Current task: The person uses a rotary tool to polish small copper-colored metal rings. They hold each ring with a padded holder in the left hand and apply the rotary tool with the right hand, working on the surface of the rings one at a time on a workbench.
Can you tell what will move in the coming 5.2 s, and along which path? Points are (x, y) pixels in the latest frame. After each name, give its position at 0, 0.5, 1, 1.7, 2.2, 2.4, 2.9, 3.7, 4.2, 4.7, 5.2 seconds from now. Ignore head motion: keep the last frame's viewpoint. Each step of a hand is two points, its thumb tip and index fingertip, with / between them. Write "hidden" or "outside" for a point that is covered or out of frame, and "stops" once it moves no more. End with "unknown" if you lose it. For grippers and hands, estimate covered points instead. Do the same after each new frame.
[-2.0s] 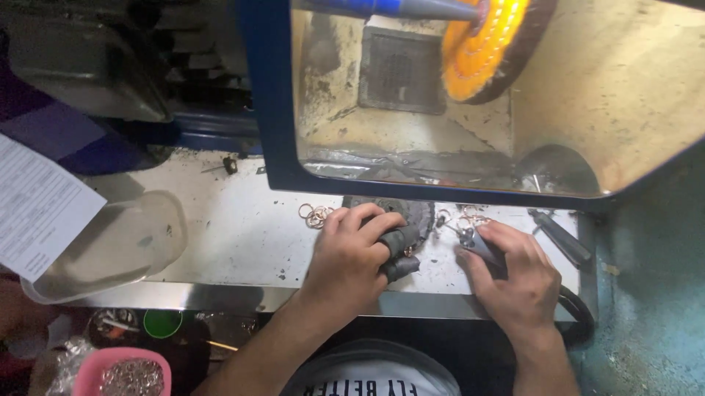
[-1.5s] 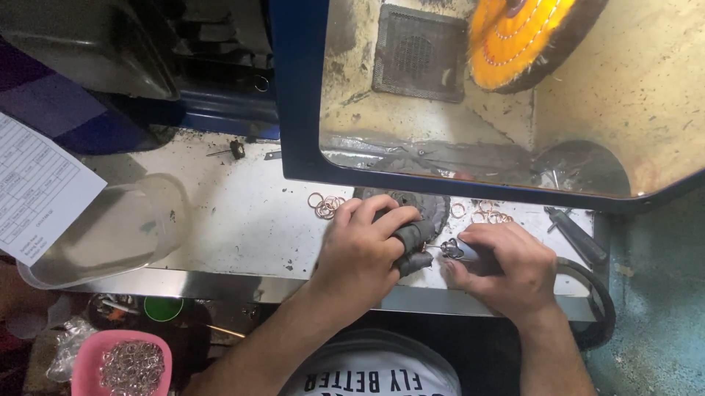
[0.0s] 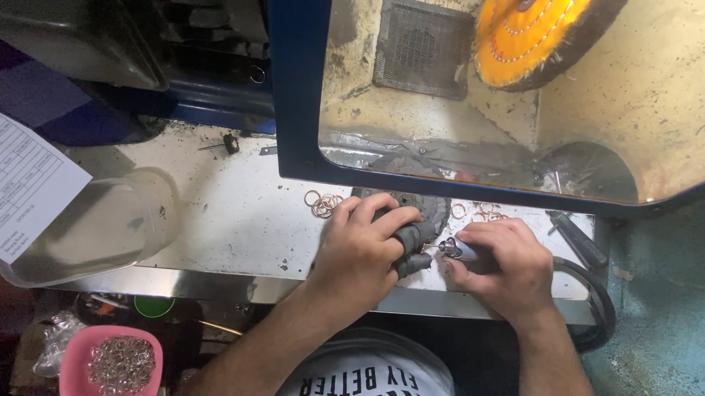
gray handheld rotary tool: (470, 253) (469, 252) (471, 253) (469, 253) (476, 256) (520, 251) (517, 246) (553, 238) (494, 217) (486, 225) (470, 223)
small copper ring: (423, 249) (422, 248) (423, 249) (422, 249) (423, 248) (421, 251) (398, 246) hidden hidden hidden hidden
small copper ring: (458, 211) (458, 211) (458, 211) (458, 211) (458, 211) (458, 211) (458, 211) (458, 211) (458, 211) (441, 226) (422, 243)
left hand: (397, 250)/(405, 253) (396, 249)/(405, 252) (397, 249)/(403, 253) (399, 250)/(405, 254) (393, 250)/(402, 257) (422, 262)/(401, 252) (412, 276)/(385, 239) (341, 231)/(318, 196) (313, 228)/(320, 213) (308, 234)/(321, 217) (378, 278)/(379, 264)
right hand: (443, 257)/(461, 235) (443, 256)/(460, 236) (443, 257)/(461, 236) (440, 260)/(457, 239) (451, 256)/(468, 236) (496, 244)/(527, 236) (495, 232)/(523, 229) (518, 231)/(554, 214) (471, 225)/(493, 216) (470, 229)/(487, 212) (431, 241)/(464, 199)

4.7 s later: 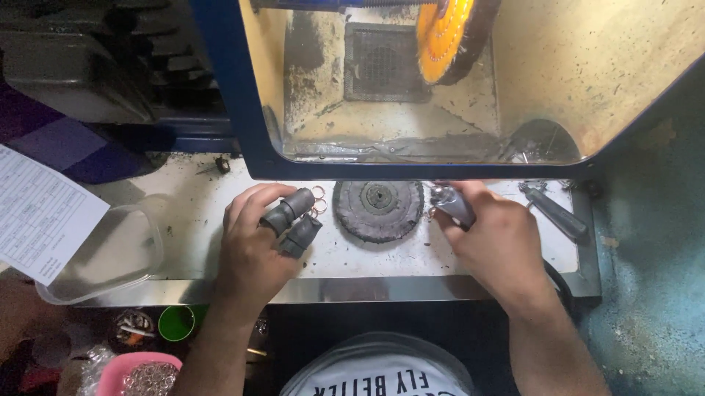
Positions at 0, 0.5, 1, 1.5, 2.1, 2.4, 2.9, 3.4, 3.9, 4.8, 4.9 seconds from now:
gray handheld rotary tool: (455, 206) (436, 204) (448, 207) (453, 207) (452, 206) (451, 207) (447, 206) (445, 207) (503, 218) (465, 215) (452, 213)
small copper ring: (417, 213) (398, 229) (402, 231) (401, 232) (400, 233) (399, 235) (396, 237) (397, 238) (398, 235) stops
left hand: (294, 233)/(301, 215) (360, 265)/(359, 252) (395, 240)/(386, 234) (377, 252)/(385, 226) (372, 251)/(381, 234) (378, 250)/(386, 228) (379, 245)/(384, 231) (371, 243)/(377, 234) (402, 247)/(385, 231) (404, 242)/(386, 228) (373, 244)/(384, 235)
right hand: (440, 211)/(456, 195) (403, 225)/(429, 184) (417, 225)/(443, 188) (412, 233)/(452, 192) (407, 234)/(454, 200) (404, 237)/(449, 199) (402, 238)/(449, 191) (403, 238)/(450, 191) (483, 219)/(507, 201) (440, 223)/(468, 195) (412, 238)/(454, 194)

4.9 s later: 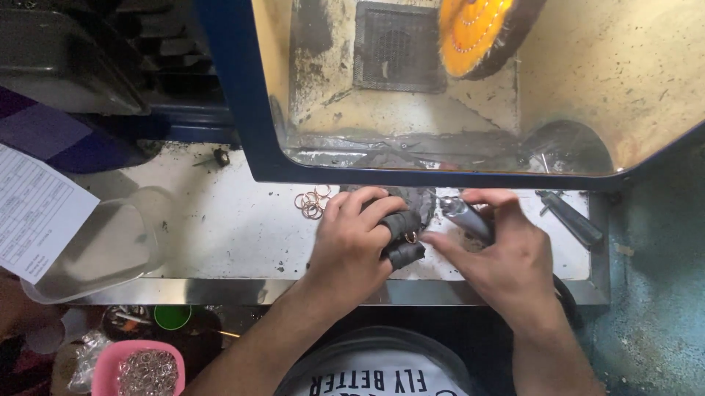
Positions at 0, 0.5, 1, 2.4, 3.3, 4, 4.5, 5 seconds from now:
gray handheld rotary tool: (468, 219) (465, 213) (465, 212) (465, 214) (491, 241) (459, 241) stops
left hand: (382, 246)/(394, 238) (389, 247)/(396, 226) (381, 246)/(393, 236) (396, 243)/(400, 220) (409, 246)/(396, 233) (396, 246)/(402, 232) (411, 249)/(399, 238) (396, 245)/(396, 239)
right hand: (424, 243)/(471, 199) (424, 237)/(473, 196) (423, 232)/(472, 202) (421, 241)/(470, 202) (476, 241)/(492, 228) (435, 252)/(452, 226) (435, 255)/(453, 228) (435, 248)/(452, 227)

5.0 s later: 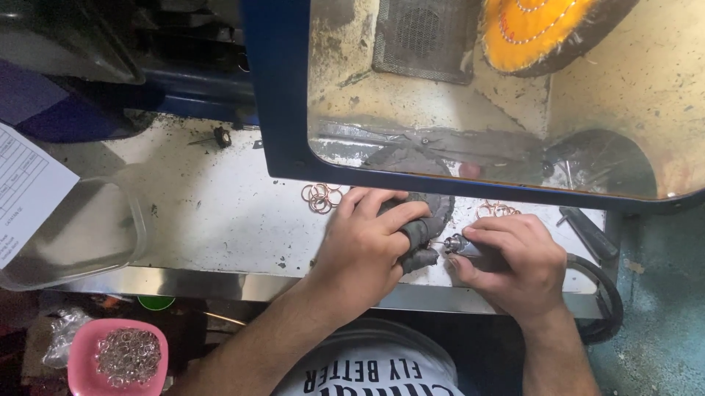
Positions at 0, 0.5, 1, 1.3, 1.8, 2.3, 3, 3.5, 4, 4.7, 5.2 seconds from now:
gray handheld rotary tool: (475, 249) (476, 250) (475, 250) (477, 248) (476, 250) (476, 250) (551, 244) (547, 243) (571, 233) (465, 226) (475, 215)
small copper ring: hidden hidden hidden hidden hidden hidden (483, 215) (483, 215) (483, 215) (447, 225) (422, 233)
left hand: (409, 250)/(411, 245) (394, 253)/(410, 246) (413, 250)/(412, 244) (399, 249)/(411, 242) (397, 249)/(412, 242) (421, 254)/(411, 245) (407, 259)/(406, 242) (326, 225)/(296, 195) (327, 219)/(298, 192) (379, 276)/(359, 218) (390, 245)/(407, 235)
right hand: (448, 256)/(468, 235) (448, 259)/(468, 235) (445, 257)/(469, 235) (451, 253)/(469, 232) (449, 258)/(467, 236) (450, 255)/(469, 235) (528, 231)/(557, 230) (523, 230)/(554, 226) (535, 229)/(574, 215) (445, 236)/(449, 194) (435, 236)/(479, 203)

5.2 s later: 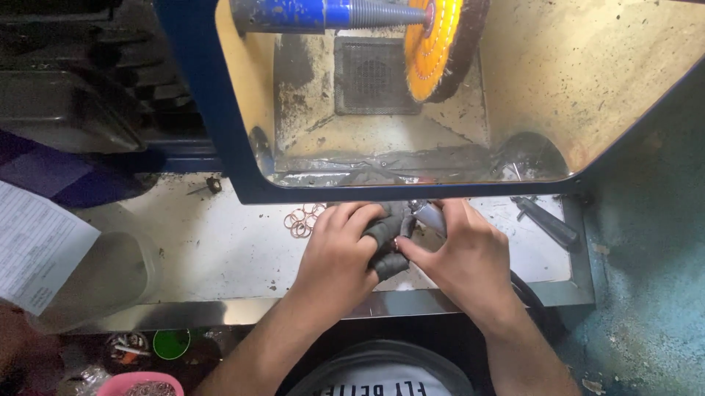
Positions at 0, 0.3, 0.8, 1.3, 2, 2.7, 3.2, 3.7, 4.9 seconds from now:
gray handheld rotary tool: (432, 218) (438, 219) (443, 222) (441, 224) (457, 231) (512, 228) (485, 236) (444, 250) (440, 248)
left hand: (364, 255)/(377, 244) (369, 260)/(380, 248) (375, 260)/(376, 245) (364, 260)/(374, 246) (397, 264)/(382, 243) (402, 262)/(384, 239) (393, 266)/(382, 244) (388, 261)/(376, 253) (368, 262)/(373, 260)
right hand: (401, 241)/(435, 207) (402, 246)/(442, 207) (403, 252)/(448, 208) (399, 254)/(445, 206) (439, 237)/(463, 216) (481, 233)/(517, 210) (466, 238)/(489, 223) (420, 260)/(437, 237) (418, 259)/(433, 236)

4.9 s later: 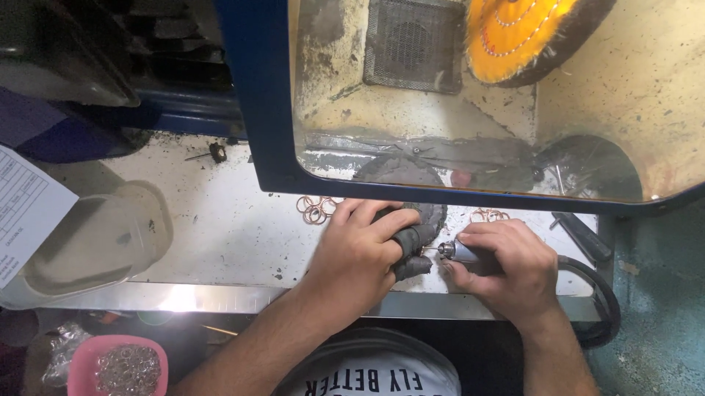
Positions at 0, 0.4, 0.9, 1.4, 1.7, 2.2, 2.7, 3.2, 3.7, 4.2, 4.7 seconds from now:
gray handheld rotary tool: (468, 253) (468, 254) (467, 254) (467, 254) (468, 253) (467, 253) (515, 244) (513, 245) (512, 247) (515, 247) (586, 253)
small copper ring: (422, 251) (421, 251) (420, 251) (420, 252) (420, 251) (420, 251) (419, 252) (423, 248) (422, 246) (369, 223) hidden
left hand: (387, 261)/(395, 260) (383, 261)/(400, 255) (393, 259)/(401, 256) (384, 256)/(400, 252) (385, 258)/(398, 254) (399, 257)/(403, 252) (425, 267)/(398, 249) (414, 266)/(395, 251) (395, 264)/(395, 248) (380, 251)/(356, 209) (323, 248)/(305, 199)
right hand: (442, 262)/(462, 239) (443, 262)/(463, 241) (440, 262)/(462, 240) (439, 264)/(462, 241) (443, 263)/(464, 240) (439, 264)/(461, 241) (490, 237)/(523, 234) (490, 237)/(521, 232) (493, 235)/(517, 231) (490, 236)/(519, 231) (561, 243)/(588, 238)

